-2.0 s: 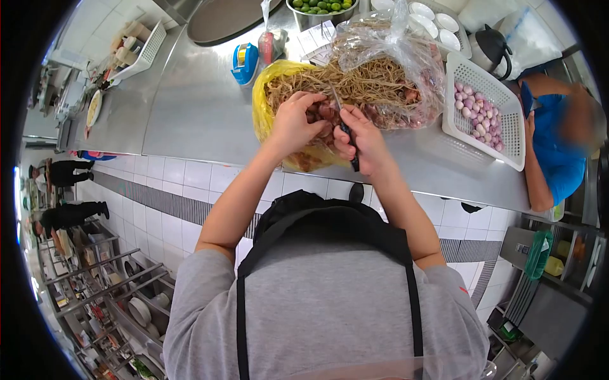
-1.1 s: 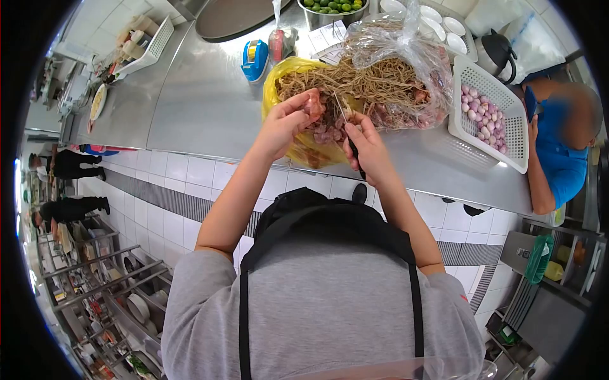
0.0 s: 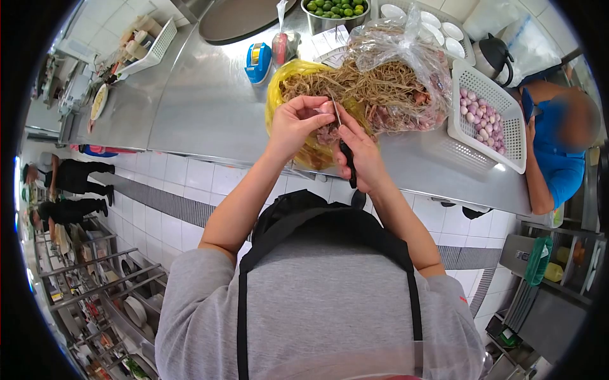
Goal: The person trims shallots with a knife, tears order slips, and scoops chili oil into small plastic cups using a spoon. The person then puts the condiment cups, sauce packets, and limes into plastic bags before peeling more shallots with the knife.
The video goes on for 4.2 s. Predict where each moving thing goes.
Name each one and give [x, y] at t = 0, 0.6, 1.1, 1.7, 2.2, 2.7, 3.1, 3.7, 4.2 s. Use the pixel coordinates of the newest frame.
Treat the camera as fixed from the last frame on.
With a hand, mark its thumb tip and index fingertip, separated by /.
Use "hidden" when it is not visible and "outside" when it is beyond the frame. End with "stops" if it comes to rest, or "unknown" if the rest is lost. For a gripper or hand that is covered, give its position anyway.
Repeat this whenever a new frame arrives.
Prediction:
black-handled knife: [343, 140] [340, 128] [346, 125] [340, 129] [348, 134] [337, 136] [346, 135] stops
left hand: [329, 114]/[327, 98] [329, 118]/[327, 98] [317, 103]/[321, 87] [321, 106]/[322, 91] [307, 116]/[319, 99] [317, 111]/[321, 100] stops
right hand: [342, 124]/[336, 105] [344, 112]/[335, 110] [353, 111]/[343, 109] [340, 120]/[336, 100] [349, 121]/[342, 107] [337, 123]/[334, 104] [345, 120]/[340, 104] [338, 126]/[336, 106] [343, 122]/[339, 103]

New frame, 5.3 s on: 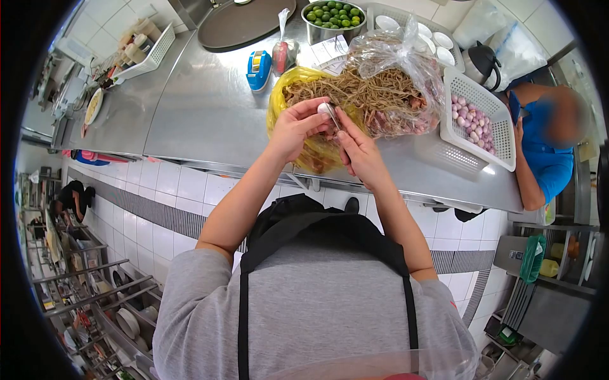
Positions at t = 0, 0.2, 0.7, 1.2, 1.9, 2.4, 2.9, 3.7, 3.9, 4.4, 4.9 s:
black-handled knife: [341, 136] [340, 135] [351, 140] [342, 140] [349, 139] [327, 133] [333, 121] [337, 124] [349, 123] [432, 152] [396, 140]
shallot: [324, 110] [325, 112] [320, 117] [318, 115] [304, 102] [307, 107] [293, 105] [467, 130] hidden hidden hidden
left hand: [322, 111]/[327, 96] [324, 114]/[328, 99] [313, 116]/[321, 102] [312, 116]/[318, 101] [294, 104]/[303, 86] [298, 105]/[305, 94] [285, 102]/[294, 91] [470, 138]/[472, 116] [482, 97]/[478, 83] [426, 105]/[422, 96] [367, 91]/[362, 81]
right hand: [341, 132]/[337, 110] [339, 131]/[334, 109] [350, 128]/[345, 112] [341, 126]/[334, 108] [348, 126]/[343, 110] [324, 123]/[324, 106] [333, 117]/[332, 104] [337, 129]/[341, 112] [350, 137]/[353, 113] [423, 160]/[420, 162] [398, 132]/[381, 115]

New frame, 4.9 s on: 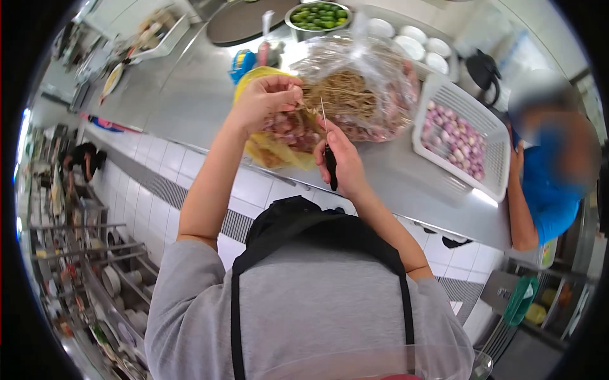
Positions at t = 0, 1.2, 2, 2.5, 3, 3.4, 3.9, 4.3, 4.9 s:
black-handled knife: [327, 142] [262, 130] [262, 131] [259, 129] [254, 128] [268, 137] [266, 138] [270, 142] [271, 138]
shallot: [296, 95] [257, 105] [259, 98] [257, 113] [253, 102] [256, 106] stops
left hand: [297, 92]/[300, 81] [254, 103]/[265, 92] [254, 98]/[261, 88] [258, 110]/[261, 98] [244, 98]/[257, 88] [249, 106]/[260, 93] [248, 105]/[260, 95] [249, 109]/[262, 98] [251, 107]/[263, 99]
right hand: [325, 134]/[317, 117] [263, 114]/[262, 113] [259, 115]/[264, 99] [262, 110]/[258, 109] [257, 108]/[253, 111] [262, 123]/[279, 102] [260, 123]/[269, 107] [265, 129]/[276, 110] [266, 126]/[273, 106]

